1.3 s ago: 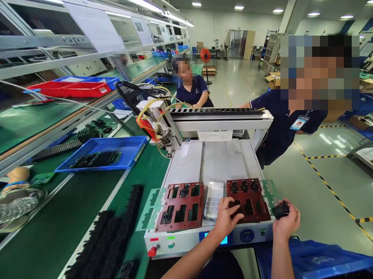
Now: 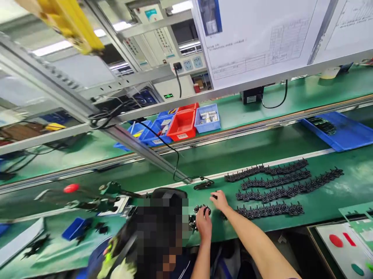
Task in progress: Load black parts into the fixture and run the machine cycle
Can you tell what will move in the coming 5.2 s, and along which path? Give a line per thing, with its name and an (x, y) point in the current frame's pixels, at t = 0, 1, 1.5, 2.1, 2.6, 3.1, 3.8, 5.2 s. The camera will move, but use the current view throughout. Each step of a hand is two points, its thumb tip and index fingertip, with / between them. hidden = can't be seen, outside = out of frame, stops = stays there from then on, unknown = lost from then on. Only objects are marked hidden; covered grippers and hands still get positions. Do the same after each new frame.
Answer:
black plastic part: hidden hidden (307, 218) (303, 221) outside outside outside outside
left hand: (208, 209)/(208, 207) (237, 220)/(234, 211) unknown
right hand: (212, 198)/(212, 194) outside/(304, 278) outside outside outside outside outside outside

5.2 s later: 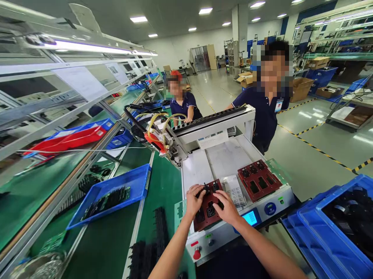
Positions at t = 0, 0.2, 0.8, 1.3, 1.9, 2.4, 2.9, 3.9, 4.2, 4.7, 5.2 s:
black plastic part: hidden hidden (180, 274) outside (185, 218) (206, 189) stops
black plastic part: hidden hidden hidden hidden hidden hidden outside (220, 205) stops
green cover plate with cutouts: (180, 215) (180, 215) (180, 215) (180, 215) (180, 215) (180, 215) (180, 215) (180, 215) (180, 215) (168, 211) (210, 201)
left hand: (205, 191)/(206, 189) (224, 201)/(226, 197) outside outside/(175, 278) (187, 224)/(181, 218) (207, 194)/(205, 186) outside (219, 213)/(217, 194) (179, 218)/(178, 219) (146, 233)/(155, 234) (192, 212)/(193, 212)
right hand: (215, 206)/(213, 194) (223, 205)/(220, 188) (252, 183)/(251, 181) (253, 187)/(252, 181) (252, 200)/(250, 198) (222, 197)/(219, 196) (207, 189)/(208, 186) (225, 208)/(219, 202) (223, 206)/(221, 202) (217, 201)/(216, 194) (221, 193)/(223, 187)

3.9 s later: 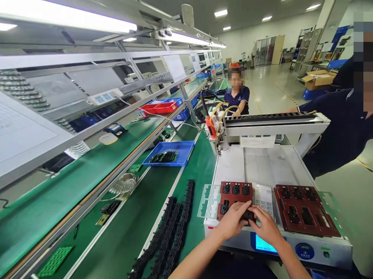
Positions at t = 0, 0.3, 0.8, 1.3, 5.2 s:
green cover plate with cutouts: (209, 201) (209, 201) (203, 191) (238, 202) (237, 205)
left hand: (245, 221)/(249, 202) (206, 200)/(204, 200) (184, 199)/(189, 204) (220, 203)/(219, 203) (195, 221)/(194, 221)
right hand: (252, 220)/(248, 210) (250, 216)/(248, 210) (248, 210)/(247, 200) (253, 203)/(254, 196) (298, 259)/(300, 261)

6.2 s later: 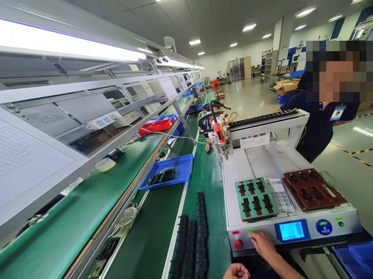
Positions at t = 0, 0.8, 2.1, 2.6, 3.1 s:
left hand: (247, 276)/(246, 277) (248, 258)/(243, 261) (247, 261)/(245, 258) (249, 256)/(248, 253) (249, 258)/(247, 252)
right hand: (252, 240)/(250, 241) (246, 259)/(244, 261) (248, 259)/(245, 261) (249, 261)/(246, 263) (250, 262)/(247, 263)

